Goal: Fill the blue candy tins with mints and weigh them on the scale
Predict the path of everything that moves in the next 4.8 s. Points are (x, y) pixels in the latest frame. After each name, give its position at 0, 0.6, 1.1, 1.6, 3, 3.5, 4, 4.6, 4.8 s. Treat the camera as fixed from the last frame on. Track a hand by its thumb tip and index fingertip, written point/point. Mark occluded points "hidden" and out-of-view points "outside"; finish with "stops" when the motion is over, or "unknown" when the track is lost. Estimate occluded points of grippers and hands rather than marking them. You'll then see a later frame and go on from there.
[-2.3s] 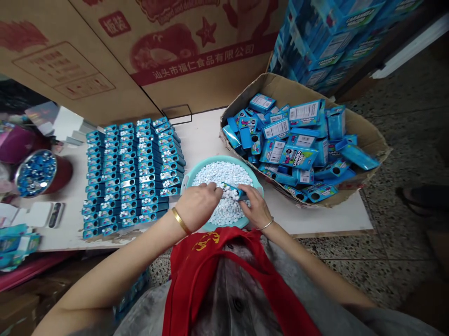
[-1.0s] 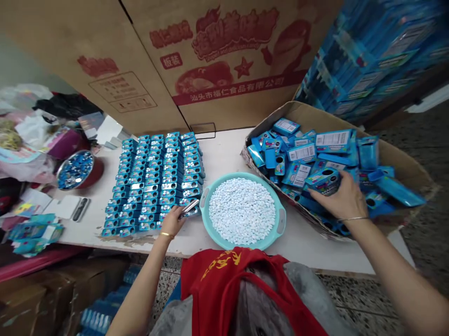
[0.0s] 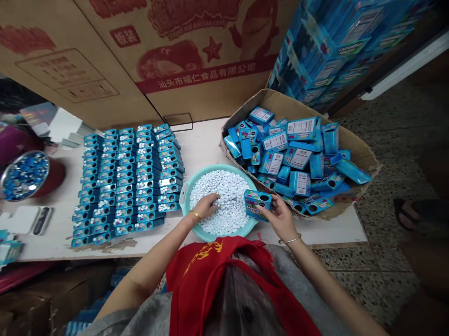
narrow metal scoop: (226, 200) (230, 202) (204, 201) (219, 209) hidden (233, 220) (230, 209) (228, 202) (224, 207)
blue candy tin: (258, 203) (240, 203) (246, 201) (250, 197) hidden hidden (242, 217) (247, 197) (249, 194)
left hand: (217, 206)/(221, 200) (216, 204)/(221, 203) (199, 203)/(202, 205) (213, 216)/(217, 210) (223, 214)/(229, 208) (222, 227)/(230, 222) (256, 222)/(261, 222) (221, 210)/(227, 205) (216, 213)/(221, 206)
right hand: (259, 207)/(264, 197) (243, 209)/(239, 198) (248, 211)/(252, 197) (252, 206)/(257, 193) unknown

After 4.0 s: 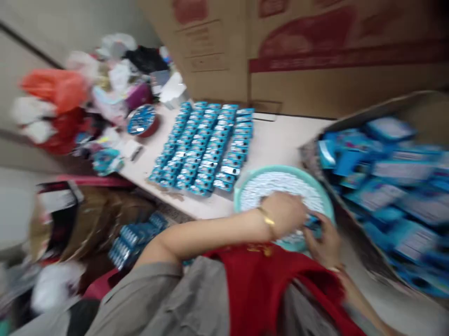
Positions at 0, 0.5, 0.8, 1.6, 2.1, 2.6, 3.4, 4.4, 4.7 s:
narrow metal scoop: (294, 209) (288, 202) (287, 203) (300, 190) (282, 207) (301, 201) (279, 190) (220, 180) (263, 183)
blue candy tin: (313, 223) (326, 207) (332, 206) (311, 207) (331, 207) (306, 204) (300, 213) (222, 184) (225, 183)
blue candy tin: (371, 166) (371, 166) (371, 166) (371, 166) (371, 166) (371, 166) (371, 166) (366, 160) (394, 166)
left hand: (327, 238)/(333, 242) (276, 205)/(284, 204) (276, 205)/(283, 201) (281, 191)/(286, 190) (276, 211)/(281, 207) (285, 201)/(288, 200) (279, 203)/(271, 196) (219, 186)/(217, 175) (254, 186)/(258, 184)
right hand: (301, 224)/(306, 214) (325, 217)/(338, 209) (330, 216)/(344, 208) (317, 217)/(321, 204) (329, 216)/(343, 209) (315, 217)/(316, 203) (305, 214)/(310, 208) (346, 174)/(368, 149) (377, 175)/(424, 150)

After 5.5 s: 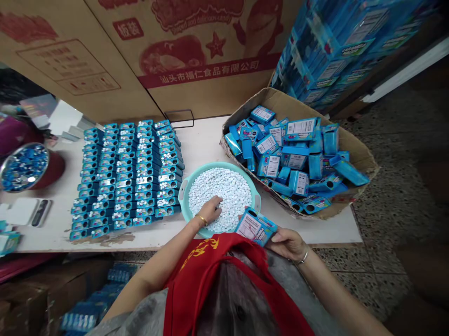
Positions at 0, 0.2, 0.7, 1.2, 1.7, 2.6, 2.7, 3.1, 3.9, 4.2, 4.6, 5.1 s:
narrow metal scoop: (221, 200) (225, 200) (221, 199) (225, 197) (222, 196) (230, 199) (231, 200) (216, 190) (223, 202) (227, 196) (222, 190) (224, 198)
blue candy tin: (255, 228) (263, 222) (235, 203) (232, 203) (244, 199) (233, 199) (234, 199) (237, 196) (243, 191) (233, 196) (240, 197) (249, 189)
left hand: (219, 210)/(225, 203) (219, 207)/(222, 200) (213, 203)/(217, 199) (215, 201)/(217, 202) (218, 206)/(224, 201) (219, 204)/(221, 205) (222, 205)/(221, 208) (204, 195)/(210, 193) (213, 208)/(218, 201) (213, 203)/(220, 198) (209, 196)/(212, 194) (217, 207)/(224, 202)
right hand: (267, 232)/(250, 217) (258, 229)/(257, 206) (227, 211)/(237, 188) (225, 210)/(236, 190) (245, 207)/(252, 192) (239, 208)/(234, 196) (239, 208)/(235, 196) (244, 204)/(242, 193) (248, 201)/(249, 190) (241, 205)/(237, 193) (245, 204)/(242, 193) (249, 199)/(255, 188)

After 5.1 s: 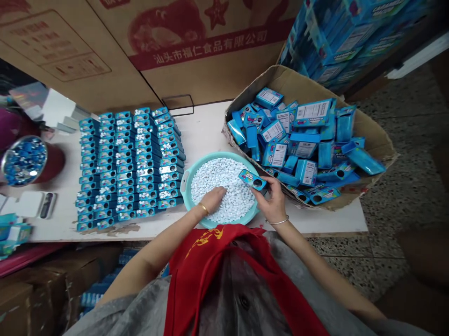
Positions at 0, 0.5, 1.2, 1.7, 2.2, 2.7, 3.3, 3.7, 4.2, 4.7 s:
narrow metal scoop: (227, 189) (224, 195) (234, 189) (215, 184) (168, 217) (162, 209) (207, 175) (217, 193) hidden hidden
blue candy tin: (253, 180) (246, 182) (236, 188) (233, 192) (173, 222) (164, 212) hidden hidden hidden hidden
blue candy tin: (275, 156) (275, 156) (275, 156) (275, 156) (275, 156) (270, 153) (285, 158) (264, 183) (263, 196) (254, 190)
left hand: (219, 198)/(227, 193) (216, 202)/(220, 195) (219, 194)/(226, 192) (220, 198)/(215, 188) (175, 231)/(173, 220) (161, 216)/(155, 205) (198, 185)/(205, 180) (212, 202)/(219, 198) (214, 208)/(218, 204) (219, 205)/(223, 201)
right hand: (253, 190)/(260, 179) (251, 191)/(252, 181) (240, 195)/(237, 185) (238, 199)/(240, 188) (218, 217)/(217, 199) (257, 162)/(260, 156) (278, 161)/(295, 143) (286, 170)/(273, 168) (266, 191)/(267, 181) (259, 198)/(256, 190)

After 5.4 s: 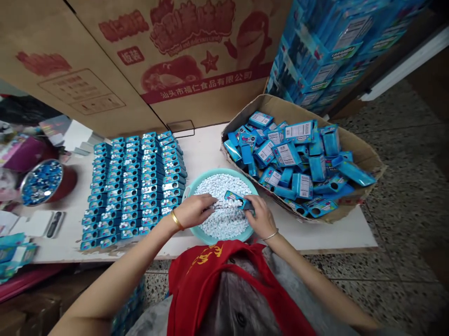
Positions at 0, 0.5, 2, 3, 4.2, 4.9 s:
narrow metal scoop: (223, 205) (225, 199) (233, 203) (225, 211) (227, 203) (228, 204)
blue candy tin: (238, 201) (237, 201) (236, 202) (250, 196) (245, 196) (238, 200)
left hand: (214, 209)/(218, 206) (211, 201)/(215, 201) (218, 209)/(222, 210) (219, 218)/(222, 210) (220, 210)/(225, 206) (216, 213)/(221, 211)
right hand: (248, 209)/(242, 198) (246, 209)/(242, 199) (245, 209)/(239, 199) (253, 204)/(254, 194) (250, 204)/(250, 194) (247, 210)/(242, 199)

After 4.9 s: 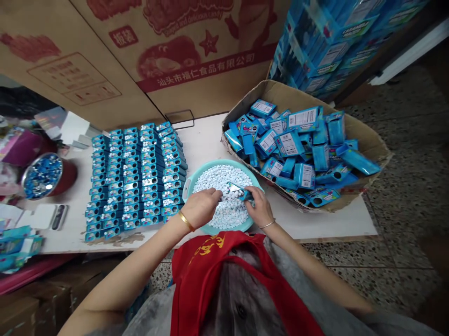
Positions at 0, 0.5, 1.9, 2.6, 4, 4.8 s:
narrow metal scoop: (229, 194) (228, 196) (211, 176) (230, 200) (230, 191) (231, 190)
blue candy tin: (239, 191) (239, 199) (185, 138) stops
blue candy tin: hidden hidden (255, 170) (260, 187) (251, 184) (236, 191)
left hand: (217, 203)/(221, 201) (221, 209)/(220, 198) (201, 181)/(206, 178) (219, 206)/(223, 200) (222, 201)/(230, 194) (216, 196)/(224, 191)
right hand: (248, 200)/(244, 189) (241, 204)/(240, 193) (257, 175)/(263, 163) (259, 196)/(268, 185) (253, 195)/(259, 184) (244, 198)/(239, 187)

